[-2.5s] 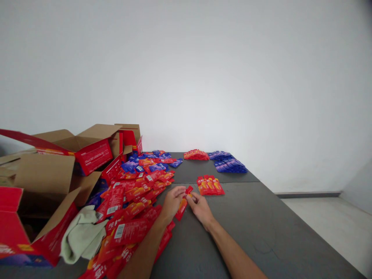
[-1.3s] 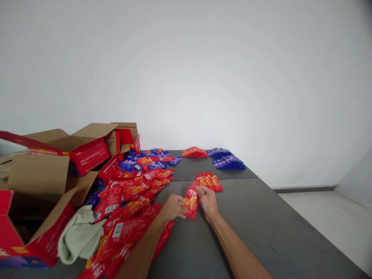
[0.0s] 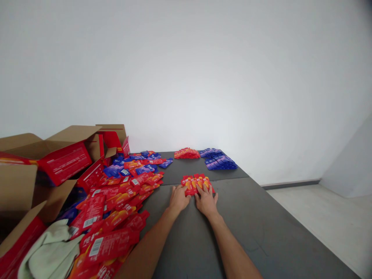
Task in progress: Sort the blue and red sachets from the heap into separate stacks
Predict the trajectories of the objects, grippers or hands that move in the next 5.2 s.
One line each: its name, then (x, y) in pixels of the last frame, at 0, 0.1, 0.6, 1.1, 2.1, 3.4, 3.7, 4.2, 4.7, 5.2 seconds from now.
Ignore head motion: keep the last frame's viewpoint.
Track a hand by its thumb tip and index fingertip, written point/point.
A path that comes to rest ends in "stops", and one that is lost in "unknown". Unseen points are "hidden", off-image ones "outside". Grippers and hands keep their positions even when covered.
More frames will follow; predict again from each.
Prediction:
red sachet: hidden hidden hidden (150, 190) (172, 194) (179, 186) stops
red sachet: hidden hidden hidden hidden hidden hidden hidden hidden (149, 193) (166, 190)
left hand: (189, 195)/(189, 189) (190, 195)/(189, 188) (187, 196)/(187, 189) (159, 195)/(156, 190) (169, 201)/(167, 193) (180, 192)/(178, 185) (180, 192)/(182, 192) (179, 192)/(182, 190) (154, 197)/(155, 192) (161, 193)/(165, 189)
right hand: (197, 194)/(197, 186) (197, 195)/(198, 186) (195, 196)/(194, 184) (182, 202)/(179, 191) (177, 194)/(176, 194) (193, 196)/(194, 186) (193, 195)/(194, 187) (193, 195)/(194, 186) (181, 201)/(179, 191) (180, 200)/(176, 195)

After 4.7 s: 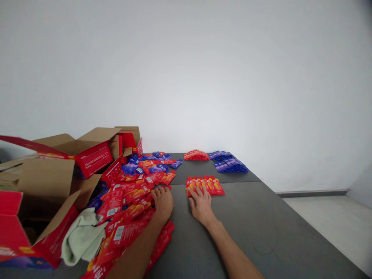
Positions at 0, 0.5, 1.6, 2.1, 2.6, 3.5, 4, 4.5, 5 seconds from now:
red sachet: (162, 190) (178, 188) (186, 193) (178, 189) (185, 185) stops
red sachet: (163, 239) (163, 239) (163, 239) (163, 239) (163, 239) (163, 239) (158, 245) (182, 219) (183, 220)
left hand: (167, 194)/(167, 190) (173, 191)/(177, 187) (190, 203)/(188, 195) (182, 194)/(174, 185) (186, 192)/(186, 188) (180, 201)/(181, 202) (170, 218)/(174, 220) (181, 198)/(181, 200) (184, 198)/(180, 205)
right hand: (192, 200)/(190, 190) (191, 198)/(187, 194) (191, 193)/(189, 200) (188, 204)/(185, 192) (202, 197)/(201, 188) (191, 201)/(188, 197) (186, 207)/(182, 211) (183, 201)/(184, 206) (184, 197)/(186, 205)

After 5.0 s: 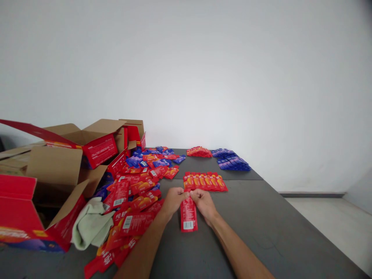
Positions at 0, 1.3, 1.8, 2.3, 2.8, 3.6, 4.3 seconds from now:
red sachet: (188, 213) (189, 194) (189, 189) (202, 178) (218, 182) stops
red sachet: hidden hidden hidden hidden hidden (157, 199) (175, 195)
left hand: (190, 192)/(186, 199) (191, 197)/(188, 188) (188, 184)/(189, 186) (194, 182)/(194, 179) (194, 194)/(194, 186) (172, 197)/(165, 189) (172, 198)/(172, 191)
right hand: (191, 191)/(192, 199) (193, 190)/(188, 191) (190, 203)/(188, 186) (204, 188)/(205, 179) (217, 187)/(219, 182) (190, 196)/(189, 189) (188, 200)/(185, 194)

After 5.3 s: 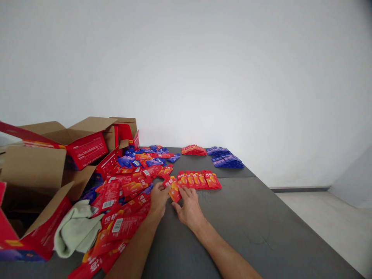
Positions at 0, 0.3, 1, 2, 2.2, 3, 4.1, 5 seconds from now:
red sachet: (173, 189) (177, 185) (205, 179) stops
red sachet: (126, 226) (126, 226) (126, 226) (126, 226) (124, 224) (168, 203) (167, 195) (171, 190)
left hand: (171, 185)/(167, 184) (175, 183)/(173, 183) (176, 189)/(173, 186) (159, 203)/(164, 194) (154, 206)/(159, 198) (167, 185)/(165, 182) (164, 180)/(162, 187) (173, 187)/(173, 187)
right hand: (175, 203)/(179, 188) (179, 197)/(182, 186) (204, 184)/(208, 181) (182, 197)/(182, 189) (175, 203)/(173, 195) (170, 196)/(173, 203) (172, 193)/(176, 205) (176, 190)/(177, 189)

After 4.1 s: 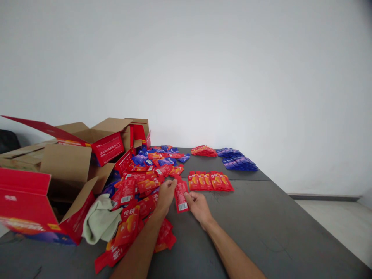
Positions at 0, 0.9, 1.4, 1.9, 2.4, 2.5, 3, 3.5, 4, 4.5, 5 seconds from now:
red sachet: (181, 195) (186, 190) (187, 187) (187, 187) (188, 187) (188, 186) (203, 178) (213, 179) stops
red sachet: (165, 236) (165, 236) (165, 236) (165, 236) (165, 236) (165, 236) (165, 236) (165, 236) (165, 236) (160, 238) (161, 228)
left hand: (177, 180)/(176, 186) (187, 187)/(187, 187) (186, 186)/(183, 192) (186, 185)/(185, 190) (187, 185)/(185, 191) (186, 185)/(185, 191) (186, 184)/(186, 185) (186, 188)/(186, 188) (182, 194)/(184, 189) (169, 191)/(174, 186) (170, 191)/(175, 186)
right hand: (186, 193)/(190, 204) (190, 190)/(190, 189) (188, 195)/(192, 187) (189, 197)/(192, 188) (190, 197)/(192, 188) (189, 197)/(192, 187) (202, 187)/(207, 181) (210, 185)/(214, 182) (204, 187)/(206, 181) (162, 246)/(157, 221) (170, 235)/(161, 219)

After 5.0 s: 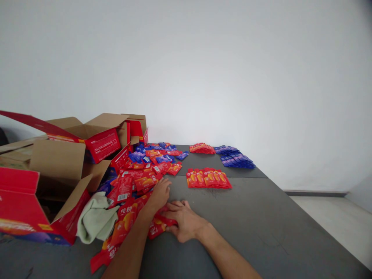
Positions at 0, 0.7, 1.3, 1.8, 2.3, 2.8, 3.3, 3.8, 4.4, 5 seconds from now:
red sachet: (165, 208) (183, 192) (186, 190) (187, 187) (183, 184) (194, 177) (203, 175) stops
red sachet: (159, 226) (177, 210) (177, 210) (177, 210) (177, 210) (177, 210) (177, 210) (180, 208) (184, 199) (184, 186)
left hand: (168, 189)/(173, 184) (177, 194)/(183, 192) (182, 197)/(180, 195) (184, 191)/(181, 192) (184, 185)/(183, 191) (188, 187)/(187, 186) (186, 193)/(188, 188) (179, 212)/(184, 202) (181, 202)/(189, 187) (176, 181)/(175, 181)
right hand: (169, 232)/(159, 217) (186, 192)/(185, 192) (198, 182)/(199, 193) (194, 184)/(194, 187) (182, 196)/(187, 184) (193, 187)/(198, 178) (202, 184)/(206, 177) (202, 185)/(206, 179) (185, 196)/(183, 196) (193, 188)/(194, 191)

